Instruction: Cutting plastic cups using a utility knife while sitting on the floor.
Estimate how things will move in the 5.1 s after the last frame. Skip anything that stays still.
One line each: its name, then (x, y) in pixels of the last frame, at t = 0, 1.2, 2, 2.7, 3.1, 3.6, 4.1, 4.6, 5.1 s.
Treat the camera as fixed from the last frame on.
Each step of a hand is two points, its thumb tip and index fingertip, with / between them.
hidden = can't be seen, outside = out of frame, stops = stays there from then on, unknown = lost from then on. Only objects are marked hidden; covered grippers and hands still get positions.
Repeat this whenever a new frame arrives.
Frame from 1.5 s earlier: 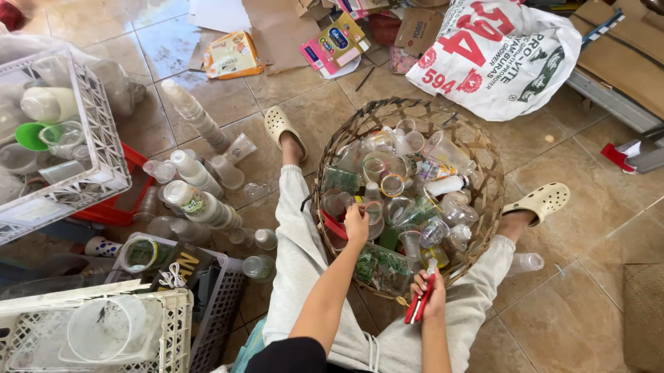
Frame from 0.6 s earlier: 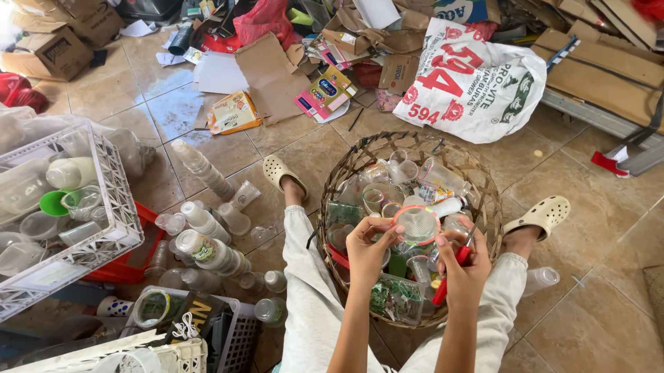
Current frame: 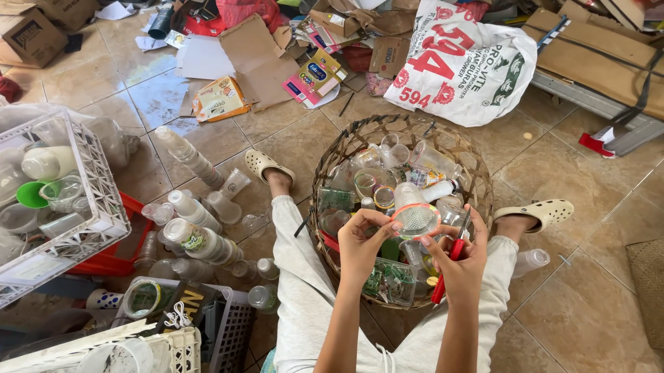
clear plastic cup with pink rim: (413, 212) (421, 220) (413, 229) (380, 240) (373, 248) (367, 242) (373, 241) stops
red utility knife: (448, 267) (470, 271) (439, 270) (435, 282) (429, 279) (428, 279) (428, 280) (427, 280) (436, 285)
left hand: (396, 226)/(389, 224) (415, 252)/(404, 213) (418, 267)/(388, 221) (401, 241)/(387, 219) (387, 241)/(376, 227) (382, 234)/(371, 225) (376, 232)/(381, 227) (384, 233)/(382, 228) (386, 235)/(381, 227)
right hand: (428, 242)/(469, 206) (441, 257)/(493, 232) (425, 273)/(431, 256) (410, 272)/(407, 256) (406, 269)/(404, 256) (399, 272)/(395, 259) (403, 275)/(399, 265) (403, 272)/(400, 256) (410, 280)/(405, 265)

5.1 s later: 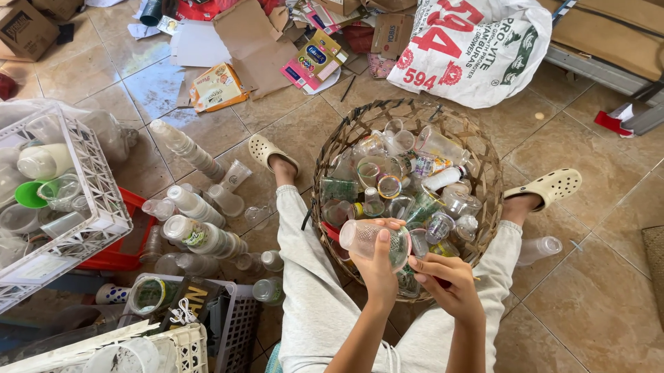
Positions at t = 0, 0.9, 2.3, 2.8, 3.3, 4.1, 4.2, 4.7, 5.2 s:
clear plastic cup with pink rim: (375, 241) (379, 245) (392, 232) (383, 230) (379, 234) (378, 233) (378, 234) (377, 234) (392, 241)
red utility knife: (440, 282) (439, 273) hidden hidden hidden hidden hidden hidden (417, 277)
left hand: (388, 233)/(382, 224) (398, 237)/(386, 227) (403, 232)/(392, 208) (395, 229)/(381, 210) (393, 232)/(377, 213) (400, 231)/(376, 212) (401, 232)/(376, 212) (398, 233)/(376, 216) (415, 244)/(385, 215)
right hand: (413, 278)/(408, 262) (418, 264)/(415, 250) (408, 268)/(409, 262) (391, 264)/(390, 256) (393, 268)/(393, 262) (401, 258)/(400, 245) (402, 257)/(401, 244) (402, 266)/(401, 254) (424, 268)/(424, 261)

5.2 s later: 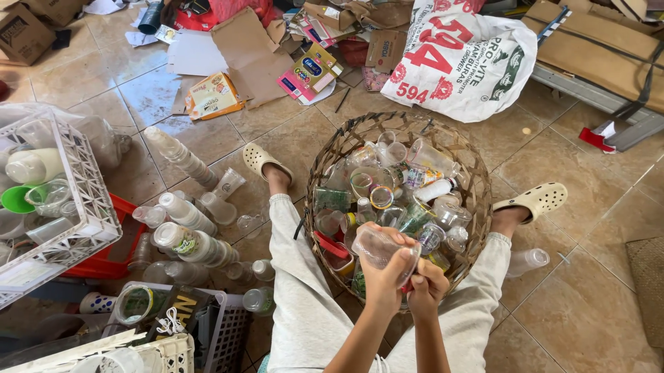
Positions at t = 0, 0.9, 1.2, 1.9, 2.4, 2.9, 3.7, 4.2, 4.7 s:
clear plastic cup with pink rim: (385, 250) (388, 253) (386, 253) (398, 264) (387, 269) (384, 272) (380, 272) stops
red utility knife: (409, 286) (416, 285) (413, 281) (421, 285) (427, 288) (429, 292) stops
left hand: (407, 253)/(378, 224) (412, 254)/(380, 229) (411, 253)/(377, 229) (421, 266)/(388, 240) (414, 269)/(377, 249) (411, 271)/(374, 256) (407, 266)/(370, 253) (408, 270)/(370, 254) (407, 272)/(369, 257)
right hand: (416, 277)/(416, 270) (428, 276)/(424, 278) (428, 269)/(421, 266) (422, 269)/(430, 262) (439, 278)/(433, 266) (440, 280)/(423, 245) (439, 278)/(419, 252) (431, 280)/(419, 263) (433, 276)/(420, 258)

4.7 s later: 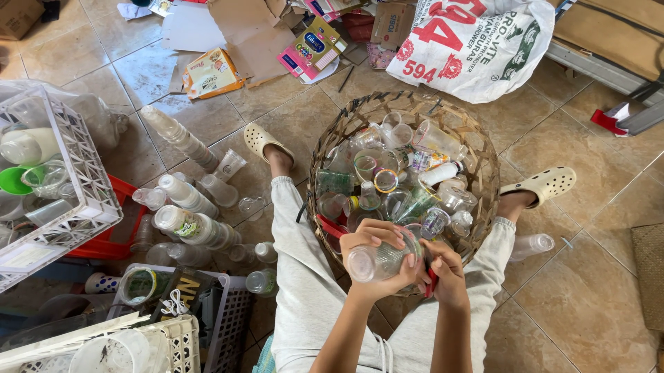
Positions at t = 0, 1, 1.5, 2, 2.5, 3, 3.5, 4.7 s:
clear plastic cup with pink rim: (383, 258) (391, 248) (400, 239) (411, 244) (374, 227) (362, 238) (367, 247) (382, 256)
red utility knife: (432, 279) (435, 254) (457, 263) (454, 269) (451, 270) (427, 294) (431, 293) (444, 289)
left hand: (413, 257)/(373, 241) (416, 254)/(393, 238) (424, 256)/(393, 227) (426, 257)/(411, 240) (386, 238)/(345, 191) (374, 235)/(328, 210) (379, 244)/(329, 225) (398, 253)/(349, 237)
right hand: (438, 261)/(425, 242) (419, 251)/(421, 261) (437, 240)/(432, 237) (440, 237)/(434, 237) (450, 244)/(445, 223) (398, 289)/(400, 277) (406, 278)/(409, 270) (419, 280)/(423, 273)

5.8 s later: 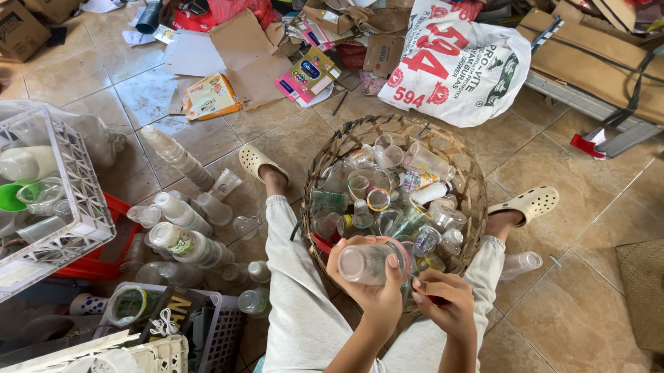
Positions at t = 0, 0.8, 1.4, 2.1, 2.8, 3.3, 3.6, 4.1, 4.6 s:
clear plastic cup with pink rim: (373, 263) (375, 259) (373, 259) (381, 266) (382, 268) (383, 270) (390, 276) (377, 265) (385, 259)
left hand: (392, 256)/(345, 242) (394, 253)/(349, 232) (399, 256)/(351, 229) (408, 264)/(361, 237) (410, 268)/(363, 242) (409, 268)/(366, 244) (418, 272)/(374, 251) (403, 263)/(357, 236) (406, 262)/(371, 230)
right hand: (412, 297)/(416, 289) (407, 291)/(411, 285) (406, 295)/(411, 288) (418, 302)/(422, 295) (423, 301)/(427, 297) (423, 301)/(429, 298) (428, 296)/(432, 287) (413, 297)/(418, 291) (419, 291)/(420, 283)

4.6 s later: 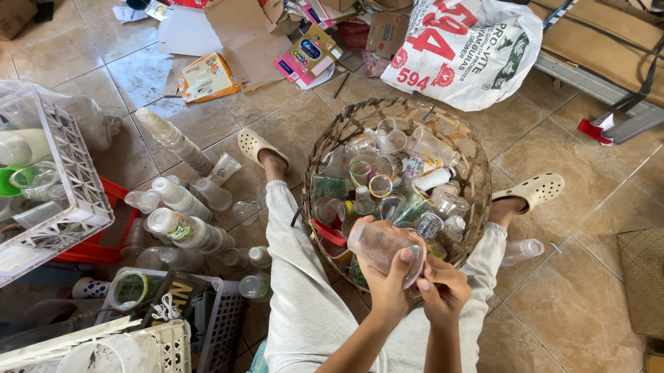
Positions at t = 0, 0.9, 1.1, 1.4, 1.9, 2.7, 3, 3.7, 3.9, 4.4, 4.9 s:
clear plastic cup with pink rim: (386, 250) (382, 244) (383, 242) (393, 246) (382, 240) (381, 240) (376, 237) (374, 237) (375, 232) (370, 231) (385, 233)
red utility knife: hidden (431, 283) (432, 279) (434, 284) (445, 283) (431, 285) (441, 277) (417, 256) (424, 259) (443, 271) (427, 285)
left hand: (409, 253)/(372, 219) (402, 248)/(368, 212) (404, 246)/(370, 210) (419, 253)/(379, 215) (408, 249)/(371, 210) (408, 247)/(374, 212) (402, 244)/(363, 208) (403, 243)/(359, 196) (401, 246)/(352, 198) (385, 232)/(349, 196) (403, 237)/(371, 205)
right hand: (420, 281)/(422, 274) (431, 274)/(435, 264) (434, 268)/(453, 253) (437, 261)/(452, 244) (441, 264)/(465, 238) (418, 268)/(441, 231) (428, 260)/(452, 225) (404, 260)/(403, 236) (406, 267)/(411, 238) (422, 266)/(420, 250) (401, 274)/(408, 269)

